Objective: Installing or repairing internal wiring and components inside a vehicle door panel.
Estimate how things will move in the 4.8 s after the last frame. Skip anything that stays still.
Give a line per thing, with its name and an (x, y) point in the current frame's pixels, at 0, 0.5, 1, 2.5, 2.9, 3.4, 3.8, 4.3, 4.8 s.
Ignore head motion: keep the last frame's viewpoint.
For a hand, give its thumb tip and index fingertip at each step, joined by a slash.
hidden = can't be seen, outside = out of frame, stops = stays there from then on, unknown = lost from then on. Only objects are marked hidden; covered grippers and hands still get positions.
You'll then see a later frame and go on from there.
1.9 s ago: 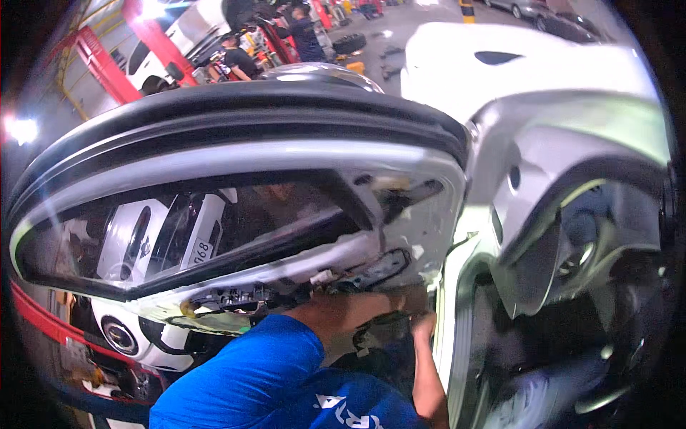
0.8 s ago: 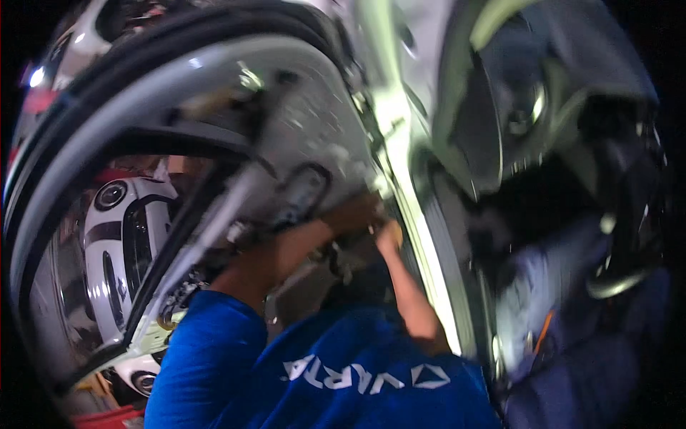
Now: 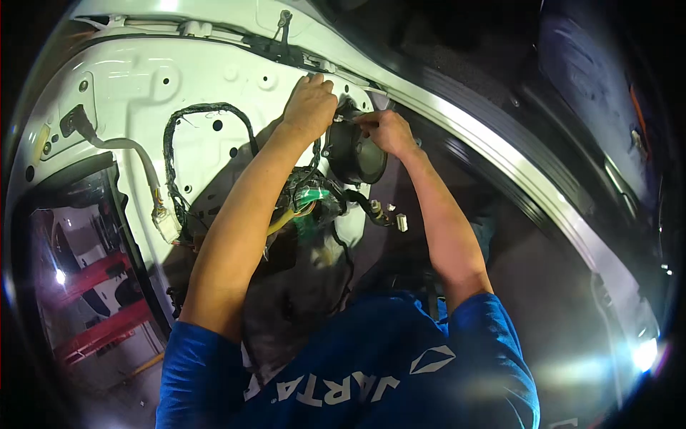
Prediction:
blue-handled screwdriver: (358, 120) (354, 119) (358, 116) (394, 143) (366, 130) (364, 128) (364, 128) (368, 124) (579, 125)
left hand: (330, 118)/(324, 108) (329, 116)/(324, 107) (334, 111)/(331, 110) (329, 123)/(333, 116) (331, 124)/(333, 115) (330, 125)/(333, 116) (329, 125)/(329, 116) (324, 116)/(327, 107) (400, 225)/(409, 208)
right hand: (364, 128)/(357, 122) (363, 125)/(356, 121) (365, 126)/(354, 120) (396, 161)/(392, 145) (372, 145)/(368, 136) (371, 145)/(364, 134) (370, 143)/(364, 136) (378, 141)/(375, 131) (568, 208)/(576, 186)

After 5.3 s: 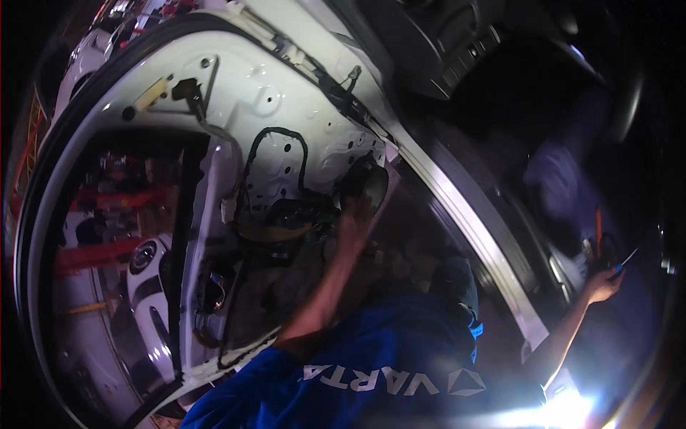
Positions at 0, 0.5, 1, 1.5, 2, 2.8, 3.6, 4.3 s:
blue-handled screwdriver: (620, 267) (605, 262) (605, 262) hidden hidden hidden hidden hidden
left hand: (345, 200)/(360, 196) (340, 192)/(341, 192) (359, 201)/(359, 195) (352, 213)/(360, 200) (362, 212)/(365, 205) (370, 202)/(366, 194) (358, 195)/(359, 186) (351, 195)/(357, 182)
right hand: (616, 266)/(624, 267) (424, 196)/(406, 189) (348, 189)/(354, 182) (345, 185)/(352, 178) (348, 186)/(355, 184) (358, 191)/(351, 183) (366, 193)/(365, 190) (351, 190)/(354, 191)

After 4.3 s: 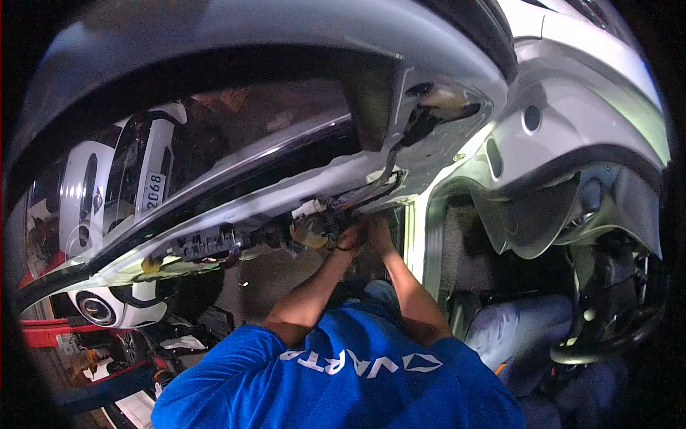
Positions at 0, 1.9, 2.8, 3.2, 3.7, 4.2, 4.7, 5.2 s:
left hand: (358, 220)/(370, 213) (317, 290)/(322, 285) (315, 403)/(314, 400) (304, 405)/(303, 402) (290, 417)/(291, 415) (300, 428)/(303, 426) outside/(306, 426) outside
right hand: (363, 218)/(362, 217) (413, 226)/(408, 219) (277, 301)/(292, 298) (259, 315)/(261, 313) (201, 410)/(204, 411) (203, 421)/(203, 421) (216, 427)/(217, 426) outside

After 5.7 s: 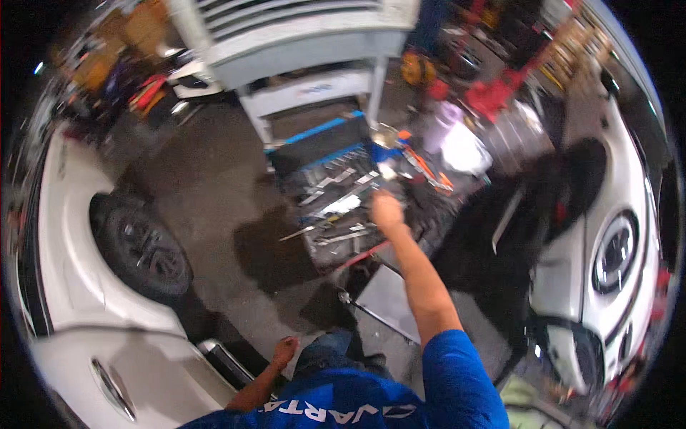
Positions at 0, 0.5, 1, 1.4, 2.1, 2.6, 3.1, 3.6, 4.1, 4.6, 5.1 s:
green-handled pliers: (382, 191) (391, 187) (404, 326) outside outside outside outside outside outside outside outside
left hand: (298, 341)/(299, 343) (297, 370)/(294, 372) (381, 329)/(380, 308) outside/(396, 421) outside outside outside outside outside outside outside
right hand: (376, 205)/(376, 205) (395, 197)/(393, 192) (409, 322)/(404, 321) (410, 424)/(397, 419) outside outside outside outside outside outside outside

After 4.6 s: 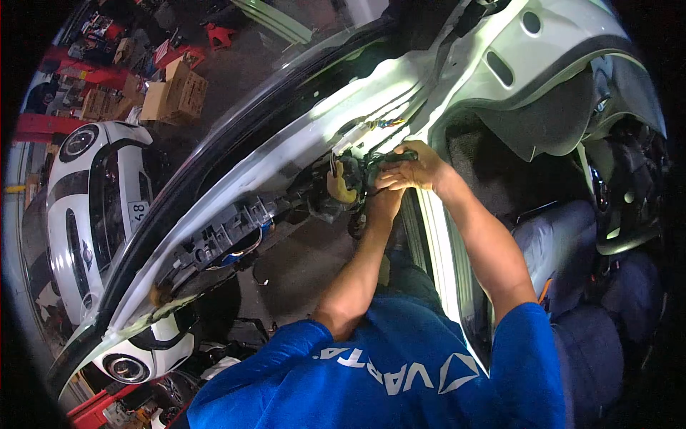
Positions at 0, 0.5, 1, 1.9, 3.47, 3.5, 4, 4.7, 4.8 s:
green-handled pliers: (386, 161) (383, 164) (389, 167) (383, 161) (380, 160) (380, 161) (394, 167) (391, 199) (393, 204)
left hand: (389, 172)/(398, 164) (377, 170)/(382, 167) (389, 173)/(394, 158) (380, 166)/(395, 159) (388, 167)/(390, 165) (389, 167)/(390, 165) (389, 168)/(390, 169) stops
right hand: (395, 150)/(381, 168) (387, 170)/(407, 166) (427, 171)/(424, 156) (415, 141)/(417, 138) (390, 171)/(406, 168) (390, 170)/(405, 167) (408, 185)/(419, 175) (415, 202)/(387, 203) (411, 212)/(393, 213)

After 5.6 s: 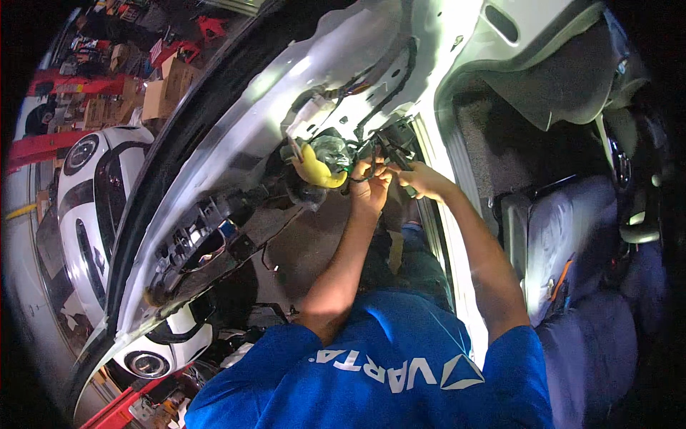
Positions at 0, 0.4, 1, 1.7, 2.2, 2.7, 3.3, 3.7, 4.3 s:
green-handled pliers: (397, 159) (397, 152) (397, 157) (432, 256) (326, 359) outside outside outside hidden
long black-handled screwdriver: hidden hidden hidden hidden hidden outside (306, 427) outside outside
left hand: (366, 160)/(370, 159) (372, 160)/(377, 149) (369, 143)/(379, 144) (386, 215)/(395, 211) (317, 366)/(321, 358) outside (314, 426)/(312, 427) outside outside
right hand: (399, 180)/(401, 185) (411, 167)/(410, 154) (399, 176)/(398, 168) (418, 268)/(423, 262) (331, 363)/(324, 352) (326, 345)/(327, 336) (329, 373)/(329, 364) (347, 371)/(346, 363) (297, 428)/(304, 421)

